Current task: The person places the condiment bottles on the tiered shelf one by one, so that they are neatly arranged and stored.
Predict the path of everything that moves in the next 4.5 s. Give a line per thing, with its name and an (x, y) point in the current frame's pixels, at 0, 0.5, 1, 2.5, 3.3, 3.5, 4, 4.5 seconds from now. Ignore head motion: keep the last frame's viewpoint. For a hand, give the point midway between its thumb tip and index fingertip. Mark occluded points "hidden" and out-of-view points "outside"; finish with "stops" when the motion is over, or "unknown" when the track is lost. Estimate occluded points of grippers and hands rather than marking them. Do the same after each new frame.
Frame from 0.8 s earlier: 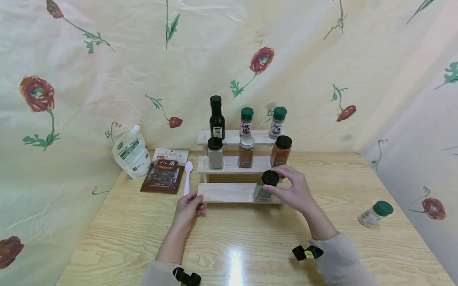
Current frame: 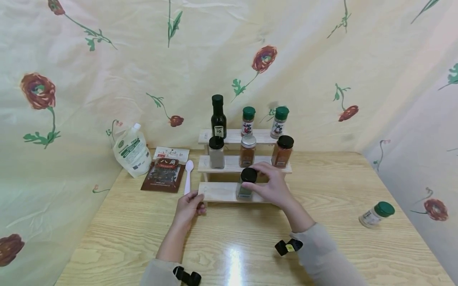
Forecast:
black-lidded glass jar of green herbs: (246, 184) (236, 182) (232, 182) stops
right hand: (252, 178) (241, 176) (237, 174) (281, 189) (305, 190) (314, 190) (336, 189) (359, 186)

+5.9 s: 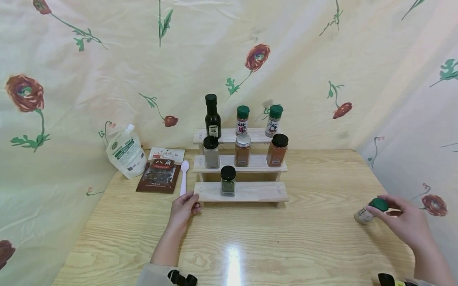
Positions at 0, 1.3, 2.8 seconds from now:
green-capped shaker of pale seasoning: (371, 211) (325, 192) (273, 182)
right hand: (380, 202) (333, 188) (278, 177)

